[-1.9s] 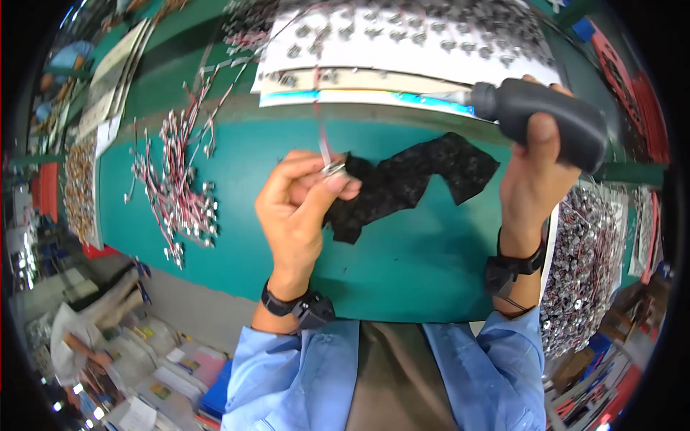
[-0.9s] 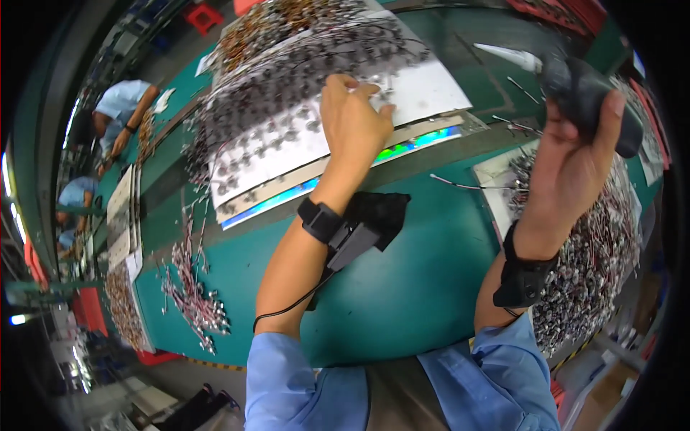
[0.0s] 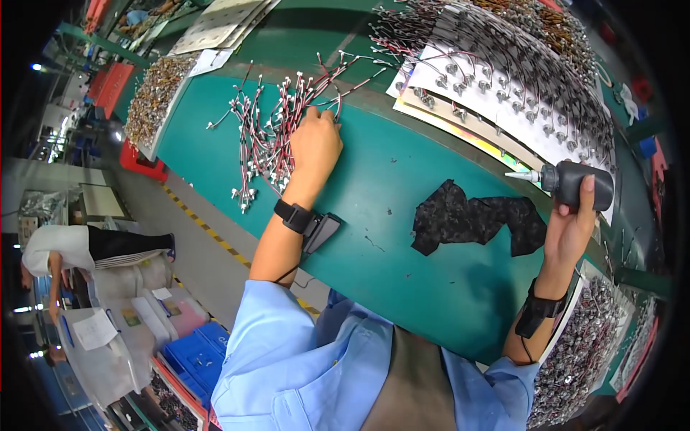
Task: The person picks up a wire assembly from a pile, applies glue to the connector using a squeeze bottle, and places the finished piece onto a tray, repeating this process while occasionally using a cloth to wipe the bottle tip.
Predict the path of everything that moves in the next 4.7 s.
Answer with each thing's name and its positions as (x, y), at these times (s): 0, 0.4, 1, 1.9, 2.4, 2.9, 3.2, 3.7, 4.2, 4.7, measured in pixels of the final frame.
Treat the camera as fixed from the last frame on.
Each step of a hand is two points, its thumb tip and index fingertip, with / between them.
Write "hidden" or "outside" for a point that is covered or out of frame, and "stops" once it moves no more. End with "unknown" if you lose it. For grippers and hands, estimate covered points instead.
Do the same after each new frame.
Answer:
dark squeeze glue bottle: (574, 184) (584, 197) (589, 206) (563, 234) (560, 230) (559, 227) (559, 226) (561, 225) (562, 223) (607, 211)
wire assembly with metal connector: (337, 111) (372, 108) (441, 152) (465, 185) (465, 185) (465, 186) (464, 185) stops
left hand: (335, 127)/(328, 119) (372, 122)/(370, 115) (439, 170)/(444, 152) (456, 200)/(459, 184) unknown
right hand: (594, 181)/(581, 170) (602, 196)/(590, 180) (611, 205)/(598, 183) (573, 264)/(587, 202) (567, 256)/(581, 198) (564, 250)/(578, 195) unknown

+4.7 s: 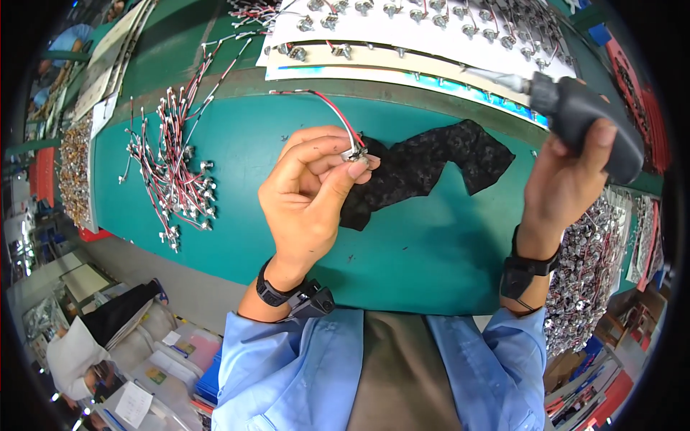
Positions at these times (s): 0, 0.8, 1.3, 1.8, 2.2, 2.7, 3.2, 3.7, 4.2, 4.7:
dark squeeze glue bottle: (584, 119) hidden hidden (658, 176) (471, 109) (459, 125) (461, 126) (456, 132) (461, 124) (470, 120)
black cloth: (418, 165) (418, 165) (418, 165) (418, 165) (401, 177) (396, 185) (401, 182) (400, 179) (402, 181) (386, 160)
wire assembly with metal connector: (354, 142) (550, 33) (561, 66) hidden hidden hidden hidden hidden hidden hidden
left hand: (355, 166)/(349, 145) (550, 43)/(541, 30) (556, 72)/(553, 57) (360, 159)/(348, 138) (357, 164)/(347, 151) (352, 150)/(358, 149) (356, 162)/(363, 154) (360, 164)/(357, 149) (366, 167)/(366, 154) (346, 151)/(346, 140)

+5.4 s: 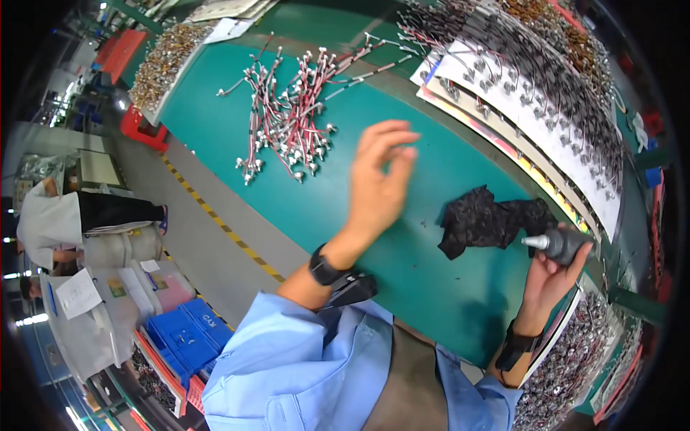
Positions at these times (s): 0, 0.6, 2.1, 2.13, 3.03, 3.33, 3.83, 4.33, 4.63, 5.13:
dark squeeze glue bottle: (563, 245) (552, 252) (583, 251) (588, 251) (585, 249) (591, 245) (532, 171) (588, 224) (578, 233) (574, 239)
wire assembly with metal connector: hidden (321, 120) (448, 103) (456, 102) (493, 179) (494, 184) (496, 209) (479, 166) (479, 169) (482, 173)
left hand: (412, 153)/(415, 141) (326, 130)/(320, 121) (432, 110)/(433, 99) (439, 114)/(441, 102) (482, 191)/(488, 178) (482, 196)/(487, 184) (485, 215)/(490, 205) (474, 182)/(474, 164) (469, 182)/(472, 166) (470, 185)/(476, 171)
right hand: (589, 247)/(572, 226) (572, 253)/(559, 234) (602, 262)/(593, 232) (607, 262)/(598, 231) (584, 280)/(607, 222) (604, 277)/(612, 218) (565, 165)/(520, 149) (613, 246)/(597, 196) (588, 265)/(601, 204) (564, 289)/(598, 219)

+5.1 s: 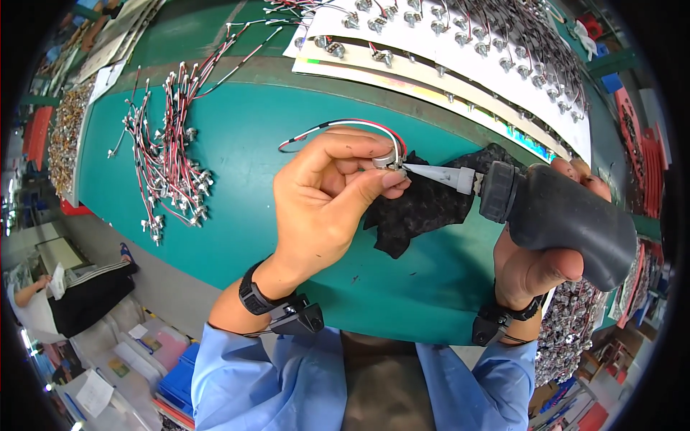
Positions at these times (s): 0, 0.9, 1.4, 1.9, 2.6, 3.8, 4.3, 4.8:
dark squeeze glue bottle: (561, 215) (558, 212) (557, 211) (557, 213) (557, 208) (565, 147) (594, 141) (644, 175)
wire assembly with metal connector: (396, 151) (398, 151) (399, 151) (399, 152) (397, 151) (385, 145) (354, 141) (335, 117)

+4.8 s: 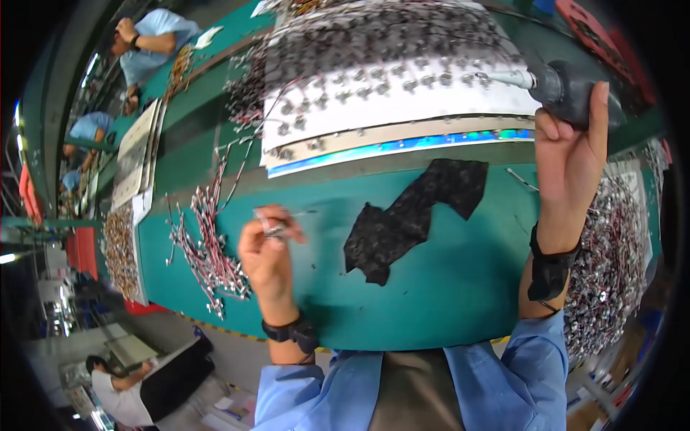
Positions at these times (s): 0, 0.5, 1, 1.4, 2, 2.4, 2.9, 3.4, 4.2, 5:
dark squeeze glue bottle: (574, 95) (638, 124) (645, 133) (643, 132) (565, 92) (421, 156) (431, 161) (460, 152) (448, 163) (422, 204)
wire assembly with metal connector: (272, 226) (484, 33) (520, 70) (526, 78) hidden hidden hidden hidden hidden hidden
wire assembly with metal connector: hidden hidden hidden hidden hidden hidden (202, 225) (162, 260) (332, 215) (343, 221)
left hand: (275, 238)/(271, 222) (475, 51)/(463, 39) (515, 79)/(504, 68) (507, 90)/(504, 72) (257, 278)/(258, 274) (221, 263)/(219, 264) (223, 235)/(220, 230) (157, 277)/(156, 263) (334, 232)/(329, 218) (342, 239)/(337, 224)

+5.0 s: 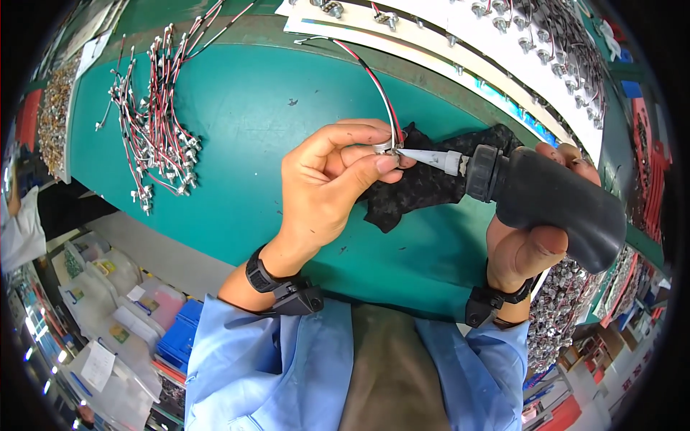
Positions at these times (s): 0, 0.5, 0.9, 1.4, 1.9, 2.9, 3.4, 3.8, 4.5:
dark squeeze glue bottle: (550, 197) (548, 197) (548, 196) (546, 198) (547, 193) (546, 185) (619, 171) (654, 222) (649, 207)
wire assembly with metal connector: (394, 136) (394, 136) (395, 135) (394, 136) (392, 134) (389, 135) (345, 117) outside hidden
right hand: (550, 255)/(574, 144) (544, 266)/(577, 150) (547, 254)/(575, 145) (538, 261)/(575, 147) (548, 249)/(574, 143) (543, 228)/(568, 137) (638, 191)/(627, 152) (663, 248)/(661, 223) (660, 239)/(662, 213)

